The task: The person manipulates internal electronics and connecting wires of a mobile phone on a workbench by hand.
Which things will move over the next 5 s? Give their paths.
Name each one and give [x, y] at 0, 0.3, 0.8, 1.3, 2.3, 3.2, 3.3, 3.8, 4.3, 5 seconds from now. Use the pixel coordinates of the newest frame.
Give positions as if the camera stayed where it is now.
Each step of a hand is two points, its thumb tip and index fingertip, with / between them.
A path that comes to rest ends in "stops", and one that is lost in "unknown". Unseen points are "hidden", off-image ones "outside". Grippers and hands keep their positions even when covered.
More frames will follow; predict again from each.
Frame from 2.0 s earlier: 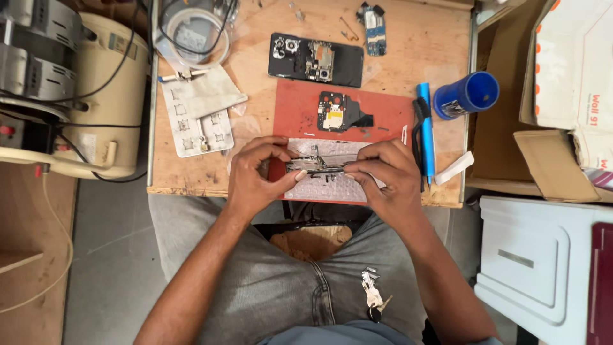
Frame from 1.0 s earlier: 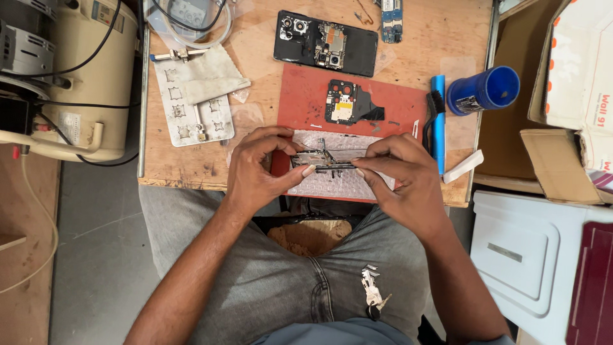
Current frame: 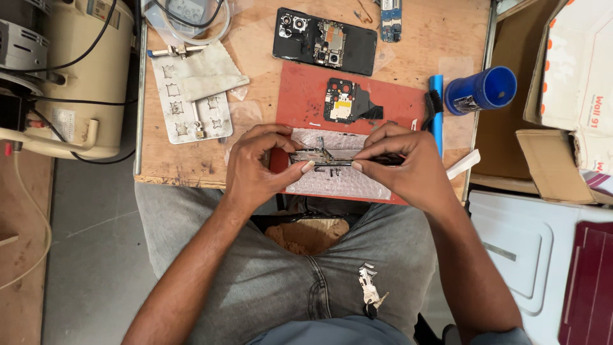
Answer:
right hand: [358, 169]/[358, 158] [357, 166]/[357, 161] [350, 166]/[351, 161] [357, 163]/[360, 155] [353, 164]/[352, 162] [379, 147]/[377, 132] [376, 149]/[376, 139] [356, 167]/[356, 156] [353, 166]/[351, 156] [361, 168]/[356, 158]

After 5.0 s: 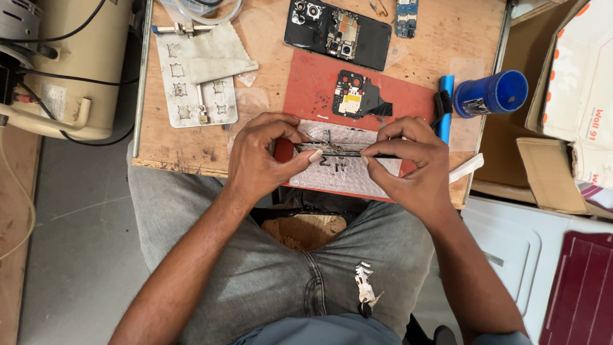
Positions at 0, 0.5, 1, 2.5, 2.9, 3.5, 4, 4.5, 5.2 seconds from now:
left hand: [314, 156]/[297, 141] [315, 155]/[297, 142] [315, 155]/[297, 142] [315, 156]/[296, 143] [315, 155]/[296, 144] [314, 155]/[296, 142] [315, 158]/[296, 143] [309, 175]/[303, 136] [207, 113]/[216, 94]
right hand: [371, 162]/[367, 150] [373, 162]/[369, 148] [364, 157]/[365, 150] [367, 157]/[367, 150] [368, 161]/[363, 152] [370, 158]/[368, 154] [371, 166]/[379, 151] [362, 178]/[370, 172] [360, 186]/[373, 171]

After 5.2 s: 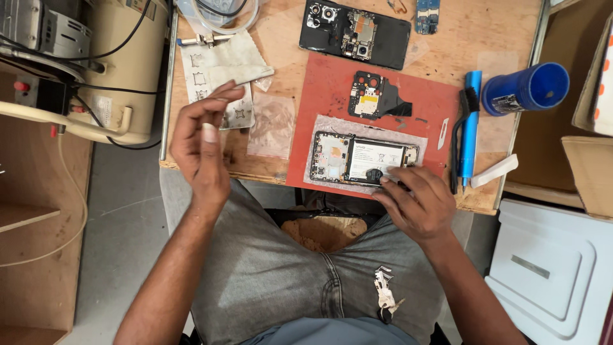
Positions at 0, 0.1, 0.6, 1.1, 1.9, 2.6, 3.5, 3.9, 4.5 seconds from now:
open phone frame with white battery: [364, 161] [365, 160] [360, 165] [420, 140] [388, 165] [378, 165] stops
bubble wrap pouch with handwriting: [365, 155] [365, 155] [365, 155] [364, 160] [369, 169] stops
left hand: [212, 122]/[222, 103] [203, 124]/[213, 106] [305, 180]/[297, 121] [317, 189]/[324, 112] [321, 152]/[323, 122] [329, 121]/[336, 112] [338, 187]/[348, 140] [350, 177]/[343, 152] [359, 167]/[355, 155]
right hand: [373, 192]/[385, 176] [372, 196]/[391, 167] [373, 197]/[389, 149] [432, 182]/[460, 125] [404, 199]/[423, 147] [395, 192]/[421, 149] [420, 185]/[422, 181] [411, 187]/[416, 186] [410, 175]/[414, 168]

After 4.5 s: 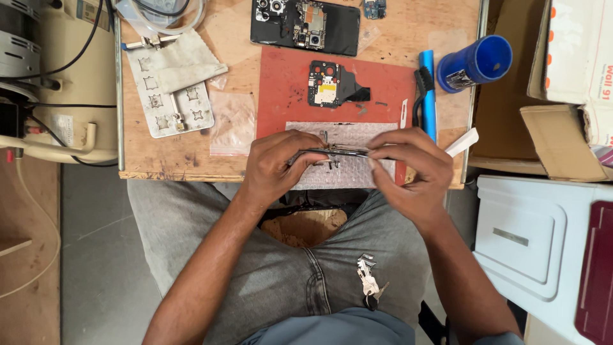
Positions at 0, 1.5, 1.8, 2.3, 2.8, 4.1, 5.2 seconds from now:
left hand: [323, 158]/[318, 147] [317, 156]/[323, 144] [316, 155]/[323, 145] [311, 156]/[326, 144] [309, 157]/[327, 142] [307, 179]/[306, 139] [306, 172]/[309, 163]
right hand: [373, 160]/[375, 153] [354, 159]/[344, 150] [355, 158]/[347, 152] [352, 159]/[342, 147] [348, 156]/[345, 147] [349, 177]/[351, 167] [330, 175]/[333, 169]

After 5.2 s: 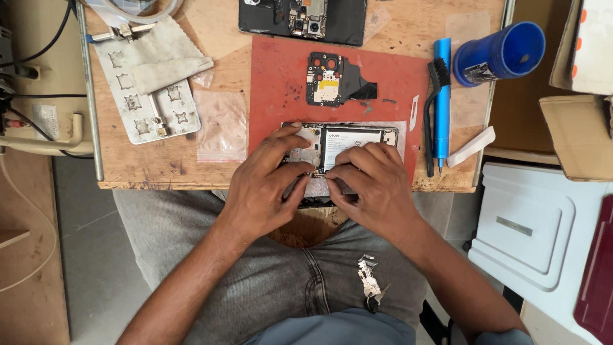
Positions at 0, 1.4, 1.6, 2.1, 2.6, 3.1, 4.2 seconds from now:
left hand: [304, 179]/[308, 170] [318, 182]/[313, 177] [317, 182]/[313, 177] [312, 180]/[310, 174] [314, 198]/[308, 132] [311, 198]/[304, 132] [324, 192]/[323, 187]
right hand: [331, 181]/[335, 175] [335, 179]/[334, 171] [351, 167]/[350, 156] [397, 102]/[396, 90] [360, 182]/[371, 132] [358, 127]/[360, 121] [350, 184]/[353, 179]

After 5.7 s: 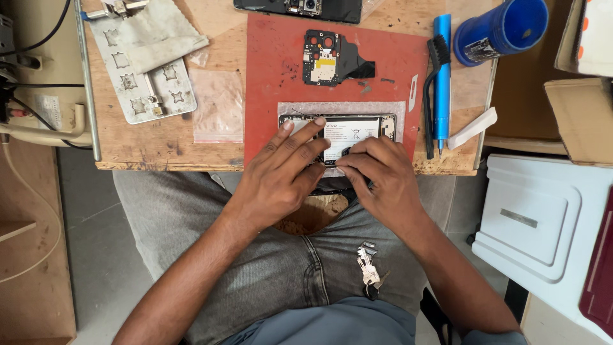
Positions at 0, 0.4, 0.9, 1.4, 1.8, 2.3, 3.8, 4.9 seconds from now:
left hand: [322, 172]/[317, 170] [319, 172]/[317, 170] [315, 168]/[313, 167] [309, 174]/[305, 167] [314, 178]/[311, 169] [318, 174]/[320, 165] [313, 174]/[312, 168] [305, 172]/[309, 162]

